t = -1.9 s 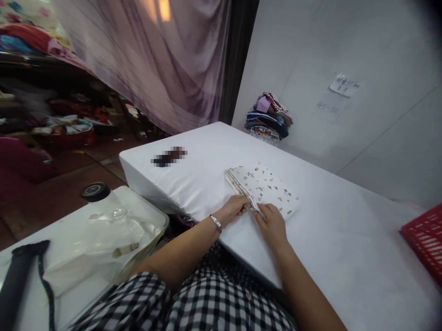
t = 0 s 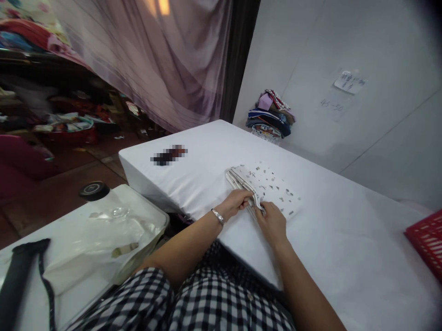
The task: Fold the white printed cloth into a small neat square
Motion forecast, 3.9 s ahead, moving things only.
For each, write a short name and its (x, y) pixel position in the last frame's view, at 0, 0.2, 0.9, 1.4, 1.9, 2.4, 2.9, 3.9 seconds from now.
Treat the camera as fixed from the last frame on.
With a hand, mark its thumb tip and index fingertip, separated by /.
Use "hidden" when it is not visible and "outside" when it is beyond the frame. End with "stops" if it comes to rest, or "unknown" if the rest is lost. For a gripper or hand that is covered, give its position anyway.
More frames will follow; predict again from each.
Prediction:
left hand: (255, 193)/(246, 197) (252, 192)/(246, 198) (250, 197)/(245, 202) (249, 194)/(244, 199) (249, 198)/(245, 205) (246, 199)/(244, 201) (243, 196)/(244, 192) (248, 198)/(247, 199)

